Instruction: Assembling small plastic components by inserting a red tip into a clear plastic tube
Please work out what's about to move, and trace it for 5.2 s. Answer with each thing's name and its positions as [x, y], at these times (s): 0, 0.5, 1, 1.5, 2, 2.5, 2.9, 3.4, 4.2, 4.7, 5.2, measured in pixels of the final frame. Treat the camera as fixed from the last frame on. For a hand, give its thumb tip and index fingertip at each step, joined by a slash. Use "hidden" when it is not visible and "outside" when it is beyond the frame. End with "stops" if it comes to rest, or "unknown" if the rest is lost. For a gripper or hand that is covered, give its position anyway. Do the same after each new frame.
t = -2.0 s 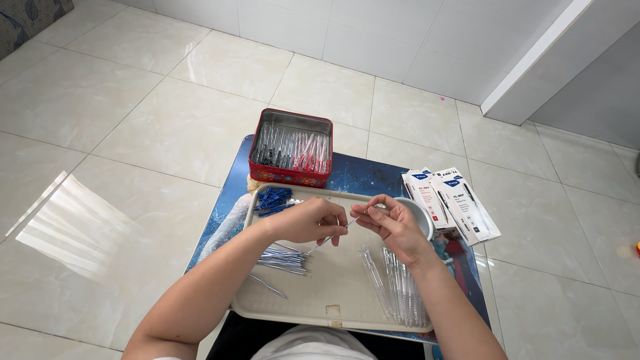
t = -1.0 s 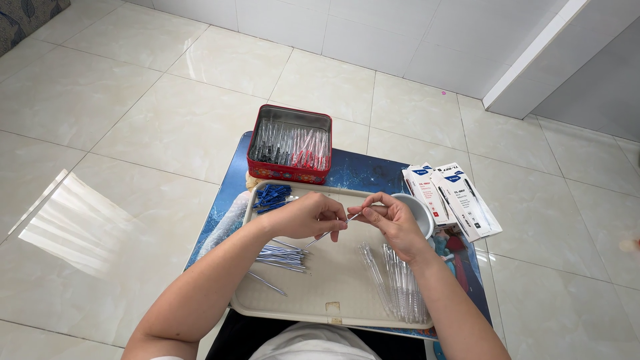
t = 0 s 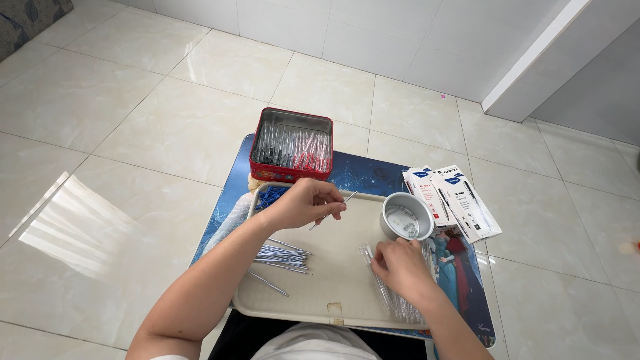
thin ink refill: [333, 210] [329, 201] [329, 190] [331, 190] hidden hidden hidden hidden hidden hidden hidden
clear plastic pen barrel: [380, 272] [381, 207] [366, 196] [365, 198] [364, 207] [394, 199] [386, 202] [381, 201] [366, 205] stops
left hand: [344, 207]/[343, 210] [338, 202]/[344, 199] [327, 189]/[333, 187] [321, 191]/[331, 187] [346, 206]/[346, 193] [307, 182]/[304, 180] [289, 203]/[288, 200] [307, 190]/[306, 187] [335, 196]/[341, 194] [338, 203]/[343, 200] [336, 188]/[333, 188]
right hand: [373, 260]/[380, 266] [376, 218]/[371, 219] [371, 202]/[366, 196] [368, 203]/[364, 198] [363, 210]/[354, 201] [390, 193]/[381, 189] [378, 200]/[373, 194] [373, 202]/[368, 195] [363, 207]/[356, 197] stops

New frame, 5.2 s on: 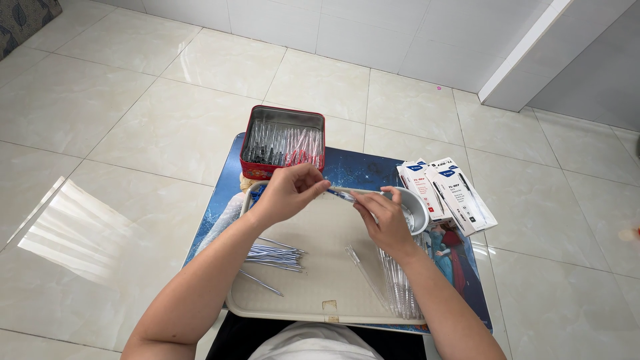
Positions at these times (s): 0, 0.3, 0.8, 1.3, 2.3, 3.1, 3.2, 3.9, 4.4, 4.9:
clear plastic pen barrel: [358, 201] [358, 200] [357, 204] [355, 206] [355, 207] [288, 139] [285, 129] hidden hidden hidden
blue pen plunger: [328, 190] [332, 190] [334, 194] [340, 201] [343, 203] hidden hidden hidden hidden hidden
left hand: [326, 186]/[324, 185] [321, 184]/[322, 185] [323, 190]/[324, 189] [330, 200]/[333, 198] [333, 200]/[335, 199] [290, 152]/[286, 148] [279, 149]/[276, 149] [284, 168]/[282, 167] [272, 199]/[268, 192] [287, 197]/[287, 191]
right hand: [354, 204]/[346, 193] [354, 203]/[348, 192] [353, 205]/[347, 194] [352, 207]/[344, 196] [353, 209]/[345, 199] [363, 198]/[363, 187] [367, 196]/[365, 187] [355, 224]/[360, 227] [382, 212]/[384, 214] [375, 219]/[379, 218]

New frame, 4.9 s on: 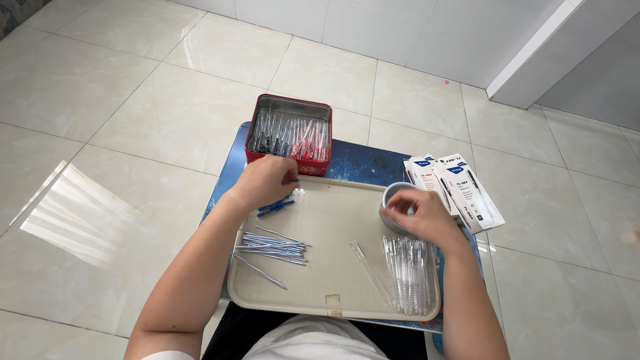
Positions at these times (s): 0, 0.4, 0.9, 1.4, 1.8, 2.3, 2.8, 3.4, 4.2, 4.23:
thin ink refill: hidden hidden hidden [291, 224] [296, 234] [308, 222] [331, 226] [332, 227] [326, 198] [326, 197]
left hand: [292, 189]/[292, 183] [292, 204]/[292, 194] [293, 248]/[294, 241] [308, 217]/[309, 219] [314, 216]/[316, 219] [330, 204]/[336, 207] [339, 224]/[347, 225] [340, 226]/[348, 228] [336, 195]/[340, 192] [335, 194]/[339, 191]
right hand: [381, 214]/[385, 214] [354, 268]/[368, 259] [356, 252]/[357, 252] [404, 201]/[398, 197] [396, 207]/[393, 206] [388, 193]/[384, 179] [366, 201]/[366, 199] [359, 210]/[360, 207] [352, 252]/[363, 248] [352, 253]/[362, 250]

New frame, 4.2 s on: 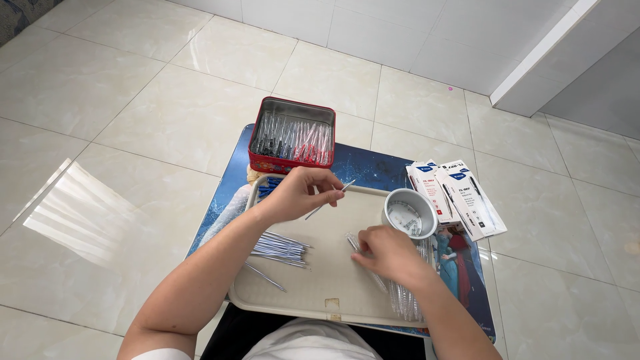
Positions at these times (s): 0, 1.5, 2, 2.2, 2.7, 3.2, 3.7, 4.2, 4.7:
clear plastic pen barrel: [367, 264] [364, 218] [371, 212] [393, 196] [377, 203] [372, 208] [370, 209] [366, 210] [365, 217]
blue pen plunger: hidden hidden hidden hidden [294, 208] [303, 193] [300, 184] [336, 196] [342, 209]
left hand: [341, 197]/[345, 194] [340, 203]/[342, 196] [330, 177]/[339, 173] [289, 195]/[289, 191] [285, 211]/[287, 206] [299, 202]/[298, 197] [295, 189]/[302, 179] [333, 202]/[340, 195] [336, 207]/[340, 196]
right hand: [356, 257]/[366, 254] [356, 218]/[349, 207] [362, 215]/[358, 204] [387, 199]/[388, 191] [370, 208]/[371, 199] [365, 214]/[363, 204] [363, 214]/[362, 204] [360, 216]/[357, 204] [355, 219]/[349, 209]

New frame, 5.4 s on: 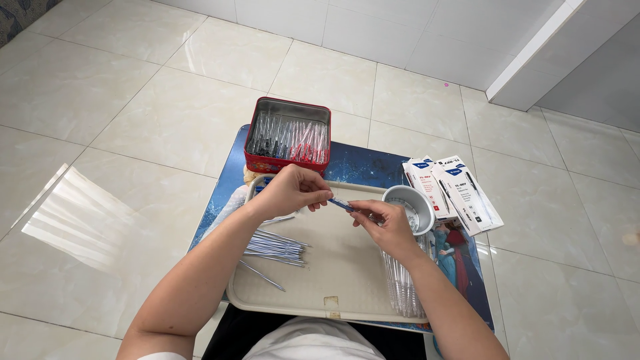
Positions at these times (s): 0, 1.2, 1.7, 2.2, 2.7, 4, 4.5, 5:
clear plastic pen barrel: [364, 214] [269, 132] hidden hidden hidden hidden hidden hidden
thin ink refill: [270, 221] [270, 221] [270, 221] [265, 222] [268, 211] [331, 230] [311, 176] [312, 177]
left hand: [330, 199]/[333, 196] [280, 156]/[281, 156] [279, 210]/[278, 205] [269, 224]/[271, 220] [282, 206]/[279, 208] [339, 224]/[345, 226] [317, 178]/[321, 177] [315, 177]/[317, 177]
right hand: [353, 214]/[348, 203] [370, 199]/[370, 190] [401, 202]/[400, 197] [393, 218]/[391, 215] [395, 216]/[391, 212] [354, 214]/[355, 210] [374, 195]/[373, 185] [388, 248]/[396, 255]

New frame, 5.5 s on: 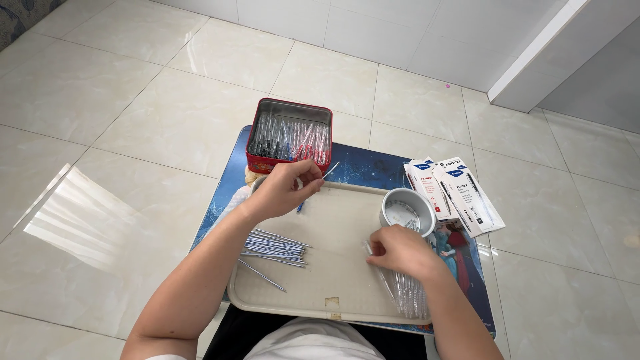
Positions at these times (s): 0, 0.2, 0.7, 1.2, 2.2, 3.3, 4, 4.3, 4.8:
thin ink refill: [317, 182] [318, 182] [322, 183] [330, 190] hidden hidden hidden hidden hidden
clear plastic pen barrel: [380, 272] [369, 255] [380, 199] [370, 200] [387, 197] [376, 200] [374, 208] stops
blue pen plunger: [301, 205] [301, 205] hidden hidden [302, 204] [323, 186] [340, 195] [343, 202] [344, 199]
left hand: [319, 184]/[322, 183] [320, 182]/[323, 182] [322, 182]/[325, 182] [324, 190]/[326, 190] [304, 214]/[301, 202] [319, 191]/[323, 186] [328, 194]/[333, 189] [331, 202]/[336, 196] [330, 199]/[334, 190]
right hand: [372, 263]/[379, 259] [359, 255]/[358, 251] [374, 199]/[369, 190] [368, 202]/[362, 191] [376, 199]/[375, 190] [366, 201]/[368, 194] [360, 206]/[359, 200] stops

